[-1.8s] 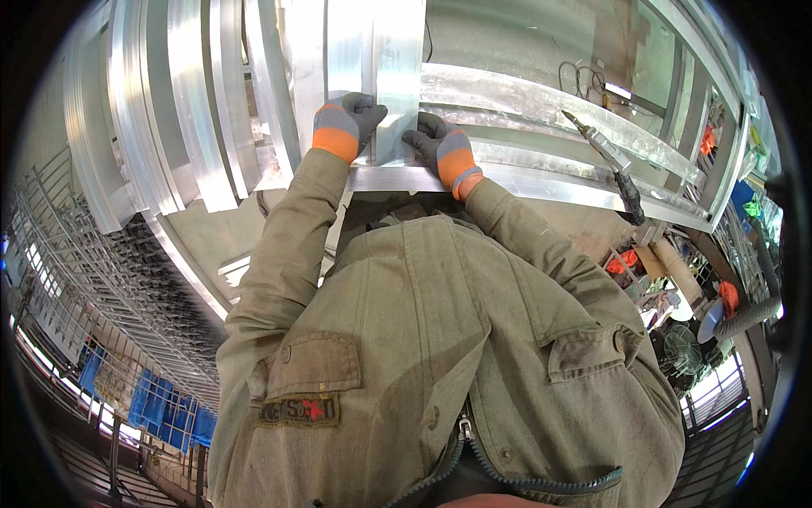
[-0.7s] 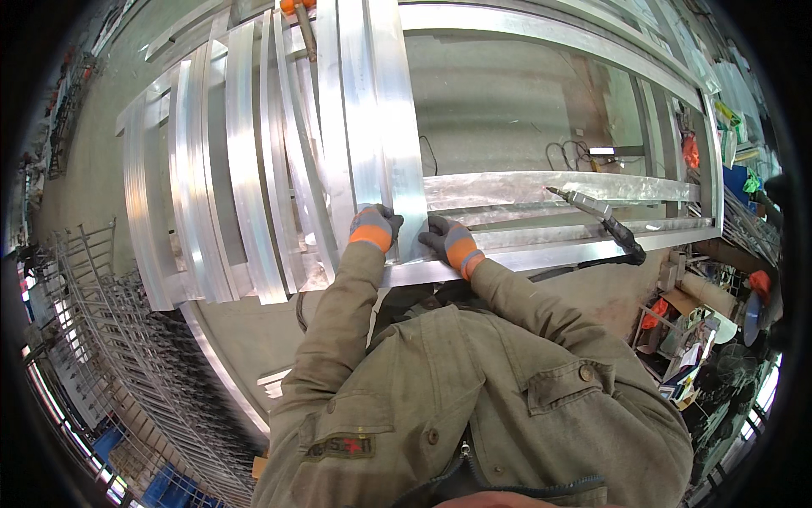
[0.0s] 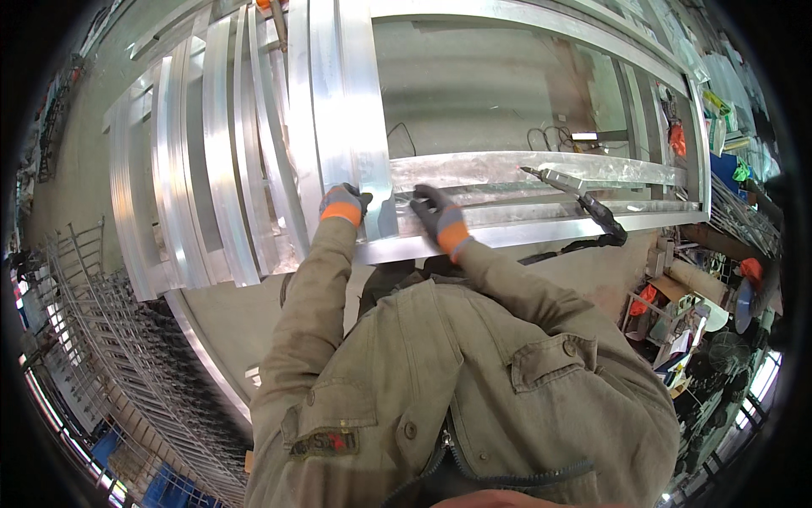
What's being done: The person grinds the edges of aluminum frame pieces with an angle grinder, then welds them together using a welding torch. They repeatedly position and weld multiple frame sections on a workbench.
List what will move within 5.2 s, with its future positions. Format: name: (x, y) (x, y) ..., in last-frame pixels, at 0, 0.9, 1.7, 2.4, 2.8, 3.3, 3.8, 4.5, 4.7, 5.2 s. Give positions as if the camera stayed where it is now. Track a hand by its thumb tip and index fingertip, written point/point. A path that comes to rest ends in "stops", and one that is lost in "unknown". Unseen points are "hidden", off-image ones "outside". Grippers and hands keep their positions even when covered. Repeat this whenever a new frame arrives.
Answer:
handheld welding torch: (566, 183) (564, 186) (438, 199) (437, 204) (437, 205) (437, 205) (442, 203) (445, 199) (447, 199) (452, 198)
aluminum slat: (367, 112) (396, 143) (366, 167) stops
right hand: (415, 203)/(420, 189) (563, 198)/(565, 187) (454, 199)/(434, 199) (455, 205)/(445, 198) (459, 208)/(450, 200) (467, 199)/(457, 192) (468, 199)/(459, 193) (475, 193)/(461, 192) (478, 191)/(462, 190) (475, 196)/(467, 193)

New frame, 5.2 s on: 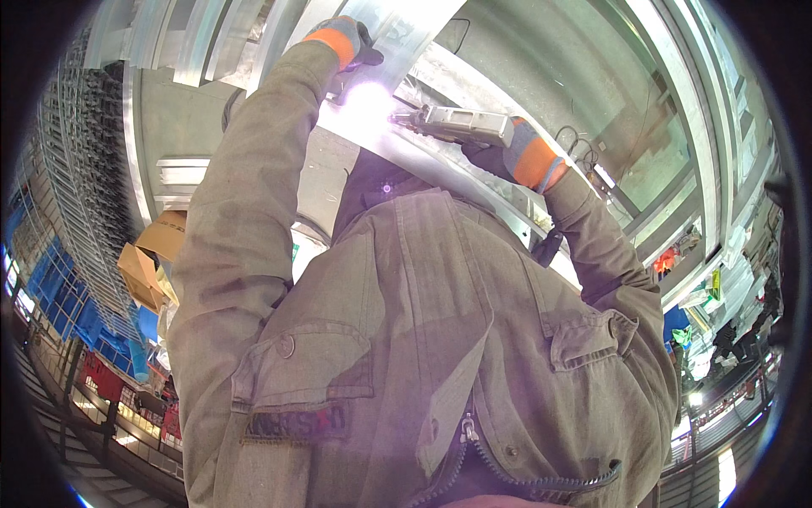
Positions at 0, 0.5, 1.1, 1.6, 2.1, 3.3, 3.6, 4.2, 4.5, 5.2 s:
handheld welding torch: (462, 123) (467, 126) (523, 197) (505, 195) (508, 194) (520, 191) (521, 193) (516, 188) (517, 179) (534, 190)
aluminum slat: (410, 28) (412, 25) (470, 2) stops
aluminum slat: hidden (281, 24) outside outside (501, 7) (480, 21) (477, 27) (473, 29) (473, 29) (465, 30)
left hand: (377, 60)/(361, 47) (377, 59)/(359, 48) (295, 14)/(270, 2) (339, 5)/outside (453, 48)/(434, 37) (448, 50)/(429, 35) (443, 52)/(425, 39) (441, 55)/(420, 42) (439, 57)/(418, 45) (431, 53)/(410, 45)
right hand: (488, 144)/(482, 134) (481, 154)/(477, 136) (511, 214)/(530, 205) (489, 214)/(508, 202) (496, 215)/(515, 199) (504, 209)/(527, 196) (504, 205)/(526, 197) (500, 199)/(521, 192) (500, 191)/(518, 188) (519, 202)/(532, 189)

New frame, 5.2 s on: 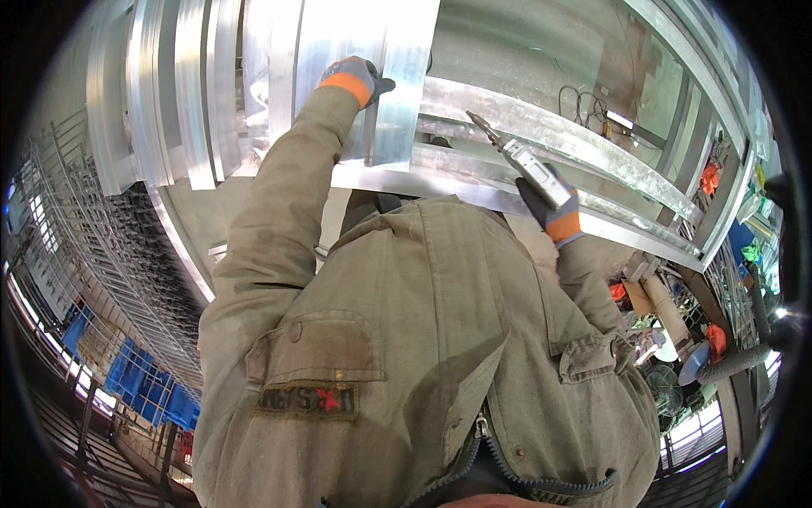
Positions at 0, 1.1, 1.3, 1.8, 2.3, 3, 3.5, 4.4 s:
handheld welding torch: (530, 169) (459, 149) (457, 150) (457, 150) (457, 148) (463, 147) (470, 147) (476, 147)
right hand: (521, 186)/(529, 169) (488, 159)/(482, 152) (483, 164)/(473, 158) (480, 163)/(476, 156) (491, 159)/(484, 153) (499, 157)/(491, 147) (495, 158)/(491, 153) (512, 156)/(503, 143)

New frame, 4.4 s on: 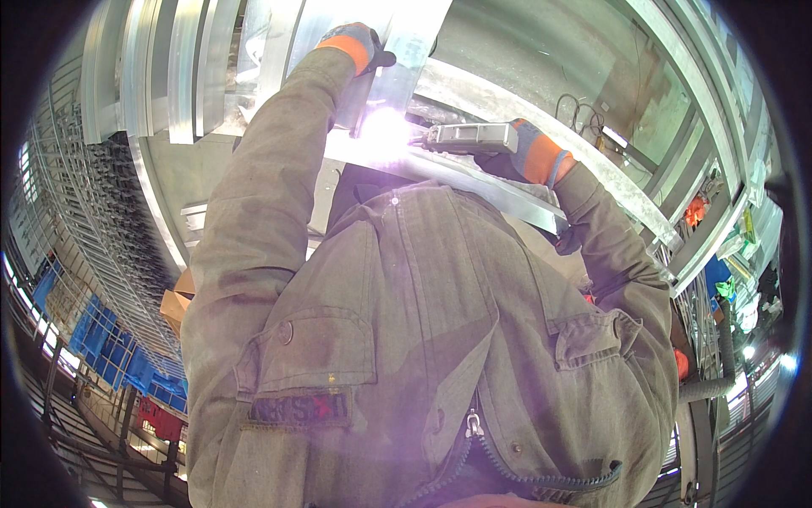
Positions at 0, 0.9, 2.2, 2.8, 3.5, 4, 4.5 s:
handheld welding torch: (468, 136) (526, 163) (495, 191) (527, 202) (530, 200) (538, 200) (537, 182)
aluminum slat: (411, 36) (447, 1) stops
aluminum slat: (214, 57) (214, 57) outside (533, 29) (534, 25) (506, 60) (503, 54)
left hand: (389, 61)/(370, 54) (357, 45)/(337, 42) (317, 47)/(308, 45) (432, 53)/(417, 53) (437, 54)/(421, 52) (441, 71)/(415, 65) (441, 74)/(412, 66)
right hand: (504, 150)/(497, 137) (515, 190)/(522, 164) (479, 209)/(502, 195) (516, 219)/(535, 205) (517, 217)/(537, 204) (520, 215)/(540, 199) (521, 196)/(534, 185)

